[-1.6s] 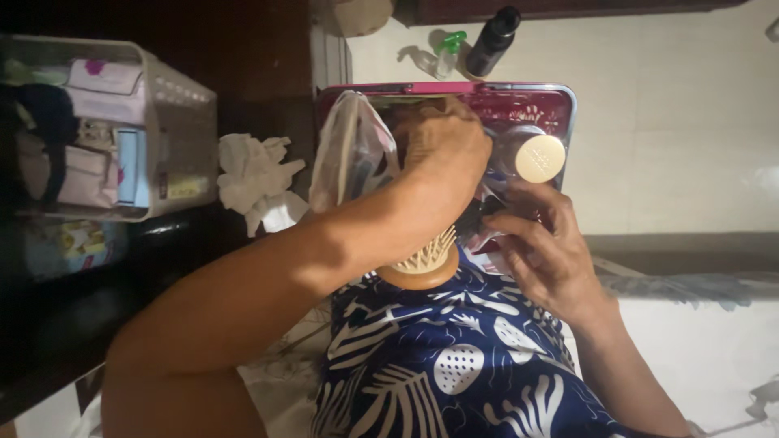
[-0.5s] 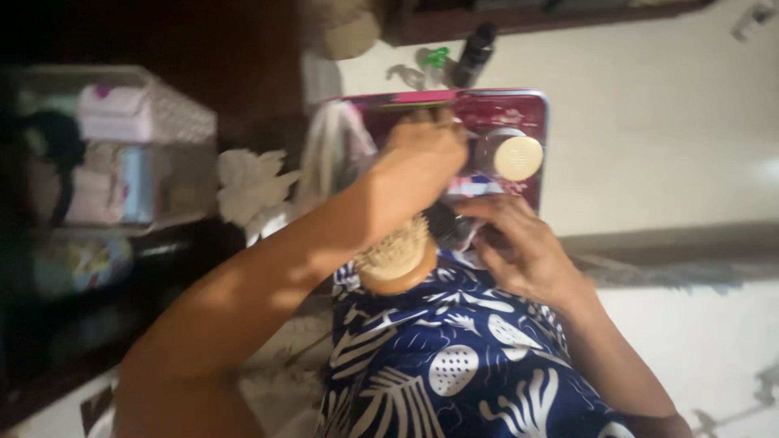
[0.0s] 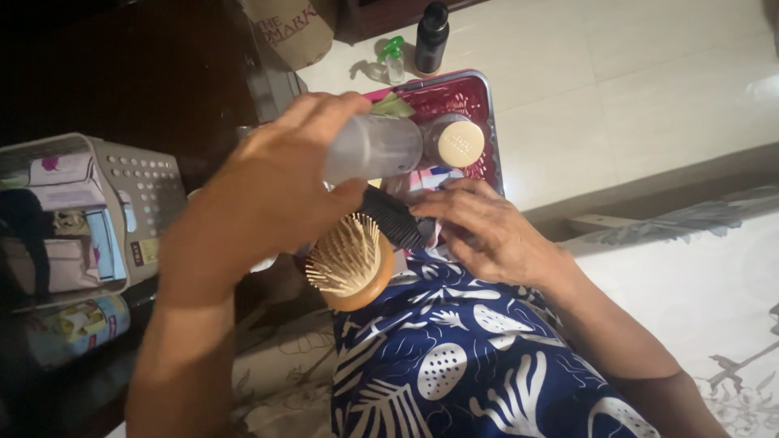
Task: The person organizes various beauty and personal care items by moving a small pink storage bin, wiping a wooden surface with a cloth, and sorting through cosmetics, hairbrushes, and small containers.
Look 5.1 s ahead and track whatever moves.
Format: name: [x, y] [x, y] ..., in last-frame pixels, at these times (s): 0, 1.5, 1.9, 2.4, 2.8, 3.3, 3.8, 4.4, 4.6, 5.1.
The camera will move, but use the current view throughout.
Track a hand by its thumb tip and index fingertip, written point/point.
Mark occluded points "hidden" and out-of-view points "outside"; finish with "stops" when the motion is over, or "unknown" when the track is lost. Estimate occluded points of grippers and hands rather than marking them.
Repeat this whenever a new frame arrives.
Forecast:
pink storage bin: [396, 170] [398, 165] [387, 176] [387, 182] [390, 177] [385, 179] [391, 161] [382, 132] [371, 117] [382, 124]
frosted white plastic bottle: [371, 147] [379, 121] [387, 138] [391, 147] [397, 105] stops
flat green packet: [392, 107] [392, 107] [392, 107] [392, 107] [392, 107] [387, 152] [393, 98] [384, 76] stops
wooden hairbrush: [349, 260] [349, 260] [349, 260] [349, 260] [349, 260] [349, 260] [349, 260] [349, 260] [349, 260] [400, 162]
left hand: [359, 177]/[364, 95] [319, 158]/[314, 56] [397, 185]/[411, 123] [391, 204]/[403, 162] [348, 156]/[345, 114] [377, 223]/[387, 163] [356, 140]/[355, 93] [233, 227]/[239, 182] [266, 271]/[257, 224] [403, 195]/[389, 144]
right hand: [453, 239]/[420, 210] [456, 235]/[417, 202] [455, 245]/[426, 216] [456, 254]/[423, 225] [456, 248]/[418, 220] [454, 250]/[421, 229] [457, 238]/[421, 210] [473, 237]/[452, 209] [444, 202]/[429, 165] [441, 137]/[437, 107]

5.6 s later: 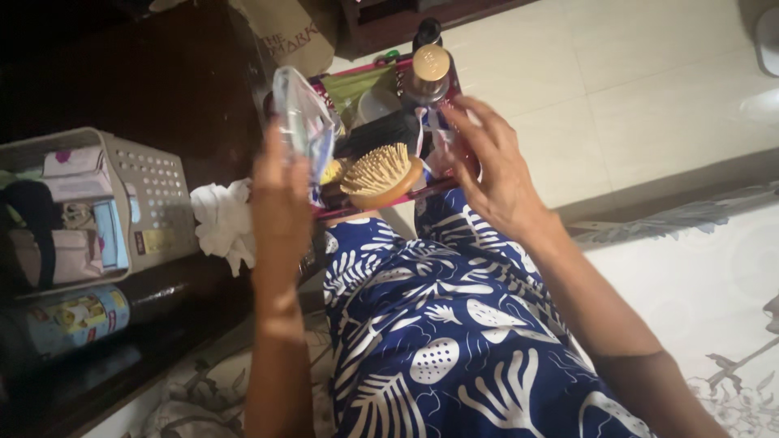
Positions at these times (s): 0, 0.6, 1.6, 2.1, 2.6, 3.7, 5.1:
pink storage bin: [371, 136] [384, 139] [163, 41] [38, 52] [25, 66] [29, 41] [29, 41]
crumpled white cloth: [224, 221] [224, 221] [224, 221] [172, 217] [164, 212] [172, 91] [198, 298]
left hand: [300, 156]/[279, 119] [333, 178]/[333, 155] [177, 214]/[171, 193] [219, 222]/[192, 194] [221, 216]/[197, 193] [221, 103]/[199, 74] [370, 151]/[361, 125]
right hand: [455, 157]/[449, 111] [474, 176]/[460, 146] [263, 89]/[254, 19] [123, 75]/[123, 7] [67, 94]/[72, 30] [278, 176]/[263, 138] [423, 95]/[442, 46]

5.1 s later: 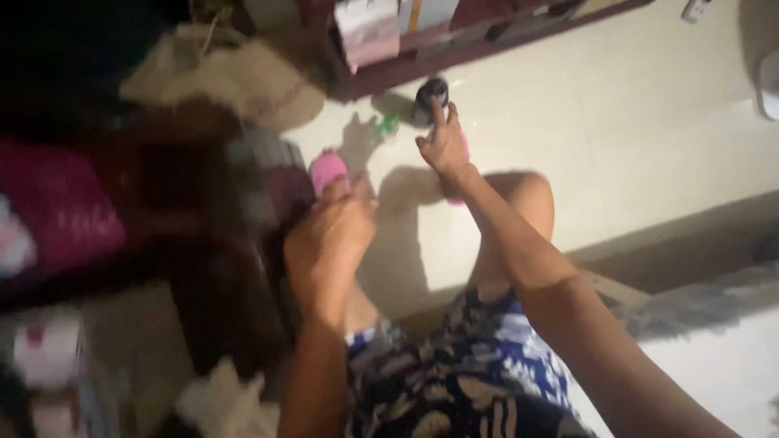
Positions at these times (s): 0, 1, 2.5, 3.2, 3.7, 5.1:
crumpled white cloth: [228, 404] [228, 404] [228, 404] [228, 404] [228, 404] [248, 326]
black water bottle: [430, 101] [430, 136] [201, 69] [204, 89] [178, 62] [178, 62]
clear spray bottle with green trigger: [387, 128] [398, 157] [191, 157] [229, 172] [240, 165] [194, 114]
left hand: [371, 205]/[361, 180] [406, 165]/[410, 156] [121, 157]/[129, 140] [159, 165]/[147, 139] [169, 143]/[140, 120] [301, 319]/[268, 300]
right hand: [419, 143]/[435, 98] [437, 140]/[440, 109] [120, 58]/outside [89, 82]/[77, 36] unknown

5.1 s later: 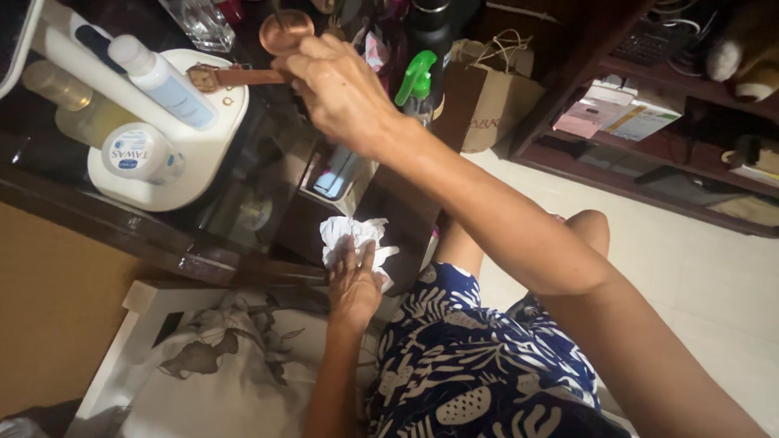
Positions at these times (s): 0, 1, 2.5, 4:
crumpled white cloth: [358, 247] [372, 234] stops
wristwatch with brown strap: [231, 78] [304, 66] [615, 199] [554, 161]
left hand: [382, 275]/[371, 241] [353, 146]/[361, 107] [552, 210]/[555, 181] [453, 133]/[466, 130]
right hand: [301, 85]/[280, 65] [349, 83]/[335, 52] [594, 198]/[572, 192] [545, 172]/[530, 163]

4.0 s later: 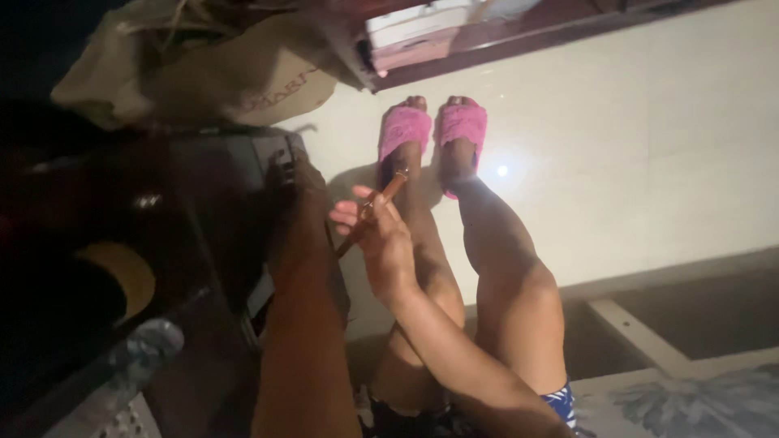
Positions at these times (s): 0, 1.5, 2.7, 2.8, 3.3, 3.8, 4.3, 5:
wristwatch with brown strap: [371, 209] [378, 264] [413, 220] [416, 220] [429, 217] [429, 218] [478, 204] [482, 202]
dark wooden drawer: [290, 183] [259, 231] [311, 246] stops
white packet with pink print: hidden hidden [307, 185] [307, 185] [314, 189] [308, 174] [439, 209] [436, 211]
small white box: hidden hidden hidden hidden hidden hidden [325, 211] [337, 200]
left hand: [277, 156]/[286, 144] [324, 239]/[281, 212] [337, 231]/[333, 219] [314, 232]/[308, 215] [302, 181]/[299, 158] [305, 182]/[296, 168] [376, 221]/[381, 208] [344, 204]/[318, 187]
right hand: [388, 198]/[363, 189] [406, 205]/[380, 196] [432, 192]/[422, 175] [438, 193]/[431, 175] [443, 204]/[444, 184] [430, 203]/[433, 183] [429, 207]/[439, 195] [426, 202]/[436, 192]

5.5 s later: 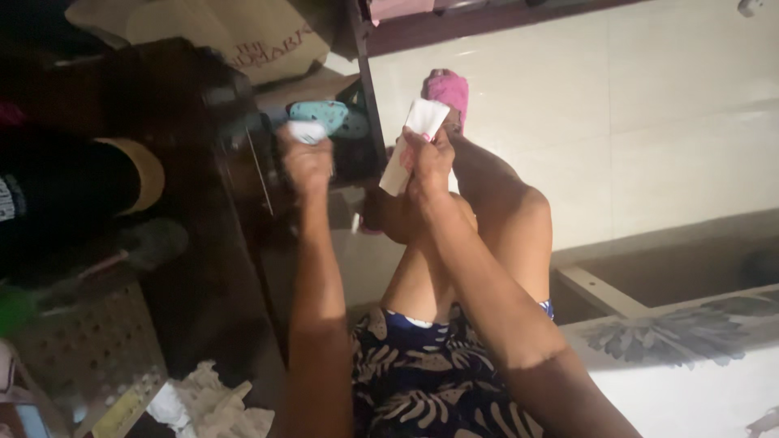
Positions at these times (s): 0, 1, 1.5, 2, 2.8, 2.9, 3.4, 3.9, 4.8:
wristwatch with brown strap: hidden hidden hidden hidden [413, 129] [405, 134] [337, 149] [353, 129] [345, 139]
dark wooden drawer: [326, 134] [326, 134] [326, 134] [326, 134] [326, 134] [326, 134] [326, 134] [326, 134] [356, 143]
white packet with pink print: [414, 144] [404, 147] [403, 145] [398, 151] [369, 149] stops
small white box: [307, 131] hidden hidden [332, 147] [336, 156] stops
left hand: [327, 140]/[292, 123] [336, 143]/[334, 144] [341, 142]/[337, 142] [333, 140]/[331, 139] [342, 163]/[338, 142] [363, 161]/[359, 142] [340, 144]/[335, 134] [339, 125]/[334, 130] [424, 159]/[423, 145]
right hand: [407, 131]/[415, 123] [398, 132]/[405, 124] [397, 133]/[405, 121] [391, 142]/[397, 129] [405, 132]/[397, 123] [397, 136]/[386, 127] [407, 136]/[412, 121] [407, 140]/[412, 125] [403, 131]/[409, 110]

